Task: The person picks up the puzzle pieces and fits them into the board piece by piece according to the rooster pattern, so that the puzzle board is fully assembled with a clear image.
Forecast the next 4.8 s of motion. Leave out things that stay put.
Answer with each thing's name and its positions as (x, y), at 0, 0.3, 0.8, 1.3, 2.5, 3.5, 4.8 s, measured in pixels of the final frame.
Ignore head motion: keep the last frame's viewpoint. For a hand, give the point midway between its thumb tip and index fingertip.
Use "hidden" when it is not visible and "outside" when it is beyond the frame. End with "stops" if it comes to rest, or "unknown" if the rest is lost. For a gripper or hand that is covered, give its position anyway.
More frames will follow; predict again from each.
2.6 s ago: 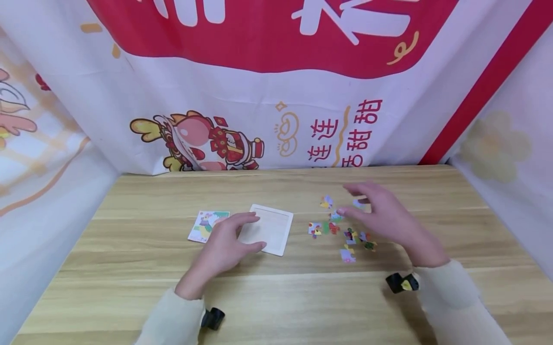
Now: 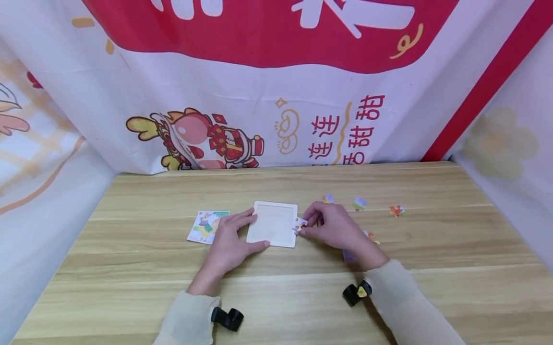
puzzle piece with rooster head: (299, 225) (294, 225) (278, 216) (266, 212) (260, 210) stops
right hand: (298, 227) (295, 222) (278, 211) (264, 208) (261, 205) (260, 205) (290, 198)

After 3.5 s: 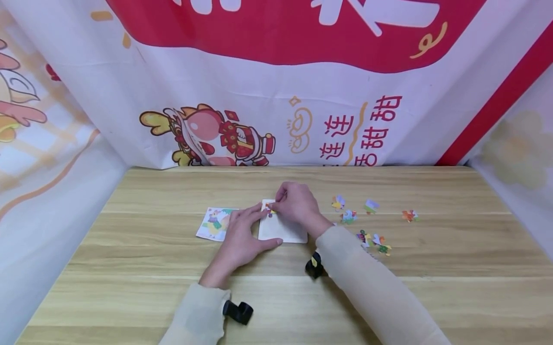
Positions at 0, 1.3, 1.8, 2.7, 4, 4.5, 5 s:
right hand: (270, 204) (301, 198) (336, 204) (356, 212) (344, 218) (342, 217) (340, 214)

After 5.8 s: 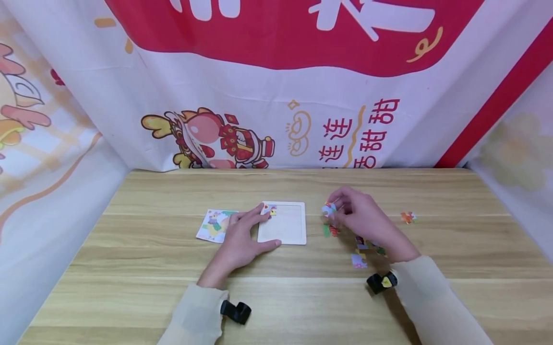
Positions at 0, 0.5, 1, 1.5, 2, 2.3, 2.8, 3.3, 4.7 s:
light blue puzzle piece: (329, 209) (298, 207) (281, 211) stops
right hand: (325, 209) (293, 206) (280, 206) stops

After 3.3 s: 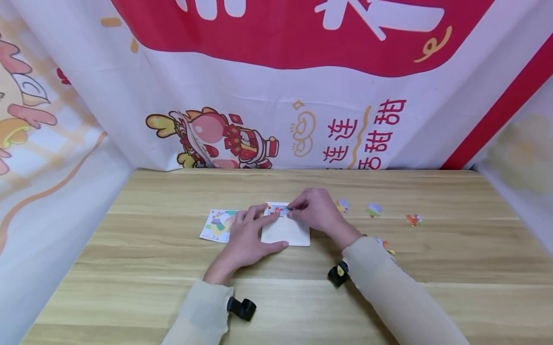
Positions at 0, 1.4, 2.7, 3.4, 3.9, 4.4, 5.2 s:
right hand: (284, 211) (283, 210) (286, 209) (288, 212) (287, 212) (287, 211) (313, 204)

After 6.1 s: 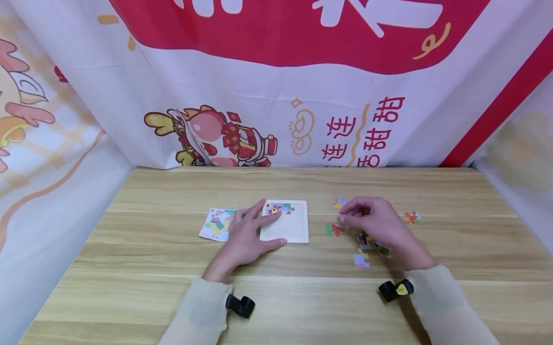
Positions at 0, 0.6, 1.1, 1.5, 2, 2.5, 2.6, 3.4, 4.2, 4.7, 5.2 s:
green and red puzzle piece: (334, 229) (334, 229) (334, 229) (334, 229) (333, 229) (334, 228) (334, 228) (328, 225) (304, 211) (299, 208) (297, 207)
right hand: (336, 216) (360, 218) (353, 221) (335, 222) (327, 230) (329, 230) (329, 229) (325, 219) (303, 207) (299, 206) (296, 205)

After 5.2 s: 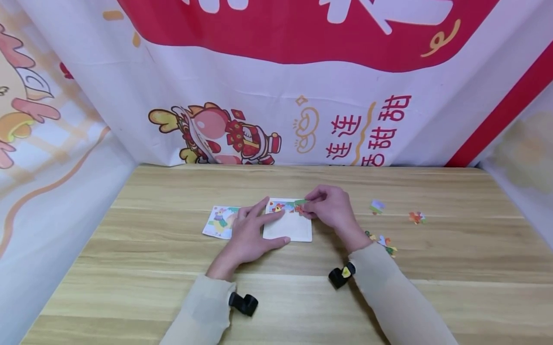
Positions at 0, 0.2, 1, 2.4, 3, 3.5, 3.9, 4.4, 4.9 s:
left hand: (282, 224) (282, 224) (282, 224) (284, 225) (294, 218) stops

